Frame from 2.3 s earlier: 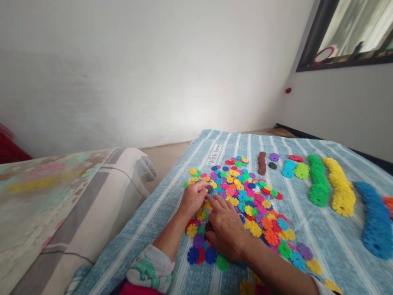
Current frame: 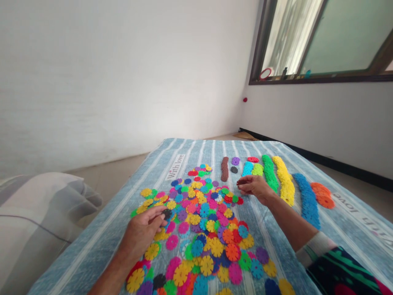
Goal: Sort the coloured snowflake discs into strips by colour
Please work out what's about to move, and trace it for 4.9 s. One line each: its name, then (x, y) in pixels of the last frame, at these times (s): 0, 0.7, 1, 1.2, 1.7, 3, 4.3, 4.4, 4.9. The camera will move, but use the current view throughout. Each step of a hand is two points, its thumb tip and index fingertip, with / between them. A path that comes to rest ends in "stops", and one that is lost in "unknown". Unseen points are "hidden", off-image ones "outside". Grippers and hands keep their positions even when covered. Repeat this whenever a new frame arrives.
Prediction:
brown snowflake disc: (242, 183) (248, 198) (248, 199) (247, 200) (246, 202) stops
black snowflake disc: (167, 214) (170, 213) (177, 215) (182, 216) (206, 197) hidden hidden hidden hidden
left hand: (166, 214)/(168, 208) (170, 213)/(170, 207) (177, 217)/(177, 210) (181, 218)/(182, 211) (203, 196)/(208, 193) (220, 184)/(218, 187) (198, 208)/(198, 200) (198, 208)/(196, 201) (190, 192)/(189, 193)
right hand: (238, 188)/(239, 184) (249, 196)/(247, 194) (250, 199)/(248, 197) (250, 201)/(248, 198) (247, 201)/(244, 199) (245, 201)/(242, 200) stops

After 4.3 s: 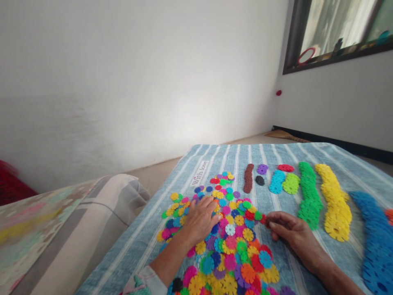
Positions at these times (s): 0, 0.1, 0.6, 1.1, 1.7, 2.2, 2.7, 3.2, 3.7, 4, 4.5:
black snowflake disc: hidden hidden hidden (210, 191) (263, 181) stops
left hand: (217, 217)/(218, 208) (217, 217)/(216, 209) (211, 198)/(211, 199) (208, 192)/(209, 196) (259, 179)/(261, 184) (251, 180)/(252, 180) (233, 270)/(241, 244) (210, 240)/(215, 236) (200, 232)/(207, 234) (198, 232)/(205, 229) outside/(233, 270)

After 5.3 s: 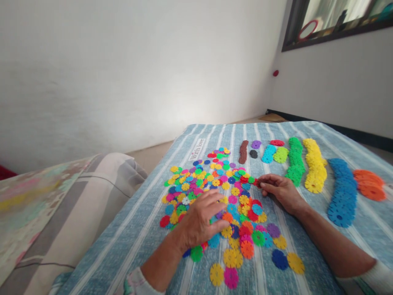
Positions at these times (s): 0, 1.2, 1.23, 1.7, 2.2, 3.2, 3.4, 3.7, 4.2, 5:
brown snowflake disc: (259, 183) (258, 183) (258, 183) (257, 179) (256, 181) (257, 180) (256, 178) (255, 177) (254, 176) (257, 181)
purple snowflake disc: hidden (209, 210) (209, 209) (207, 200) (205, 190) (220, 172) (237, 150) (256, 135) (257, 140) (255, 147)
left hand: (226, 224)/(228, 209) (208, 216)/(214, 211) (208, 216)/(214, 211) (212, 202)/(215, 203) (205, 190)/(206, 189) (217, 172)/(218, 176) (234, 151)/(234, 156) (251, 137)/(251, 142) (253, 138)/(252, 142) (199, 177)/(201, 179)
right hand: (260, 185)/(258, 182) (259, 184)/(258, 182) (259, 184)/(258, 182) (259, 182)/(257, 180) (258, 183)/(256, 181) (258, 183)/(255, 181) (257, 182)/(255, 180) (257, 181)/(254, 179) (256, 179)/(251, 177) (258, 183)/(255, 181)

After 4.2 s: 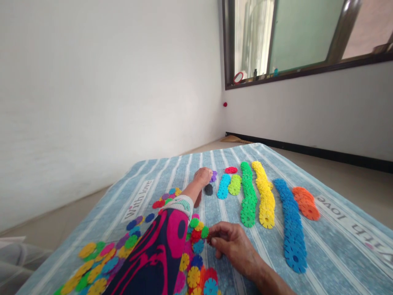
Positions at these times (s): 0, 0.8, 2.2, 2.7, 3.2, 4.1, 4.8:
brown snowflake disc: (210, 238) (214, 244) (217, 252) (217, 252) (217, 250) (216, 250) (214, 247)
left hand: (211, 174)/(211, 179) (127, 271)/(135, 268) outside outside outside/(128, 275) (119, 294)/(116, 272) (145, 274)/(142, 254)
right hand: (212, 243)/(207, 240) (215, 249)/(213, 245) (216, 258)/(217, 246) (216, 257)/(216, 246) (217, 254)/(216, 245) (216, 257)/(215, 248) (214, 254)/(213, 245)

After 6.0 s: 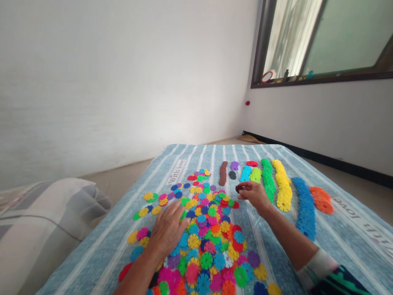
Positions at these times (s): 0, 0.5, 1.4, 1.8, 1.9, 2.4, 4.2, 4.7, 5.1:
brown snowflake disc: (239, 188) (232, 181) (222, 183) stops
left hand: (186, 219)/(186, 209) (186, 219)/(186, 209) (186, 220)/(186, 209) (186, 221)/(185, 209) (185, 221)/(185, 209) (186, 220)/(185, 209) (185, 221)/(185, 210) (185, 222)/(186, 211) (206, 241)/(205, 223)
right hand: (236, 190)/(236, 188) (228, 178)/(230, 177) (219, 180)/(220, 180) (219, 181)/(220, 182) (219, 181)/(220, 182) (223, 180)/(225, 179) unknown

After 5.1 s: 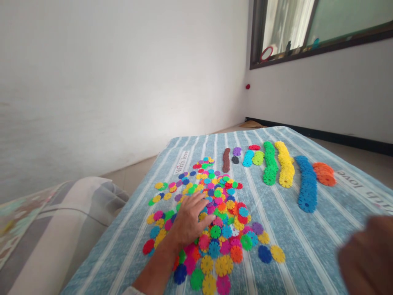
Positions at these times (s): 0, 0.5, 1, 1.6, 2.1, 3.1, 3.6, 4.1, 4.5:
black snowflake disc: (171, 252) (171, 252) (171, 252) (171, 252) (171, 252) (171, 257) (171, 259) (175, 243) (236, 165)
left hand: (212, 217)/(210, 203) (218, 234)/(219, 211) (184, 208)/(191, 204) (182, 202)/(187, 205) (181, 201)/(186, 203) (183, 202)/(187, 204) (181, 201)/(185, 201) stops

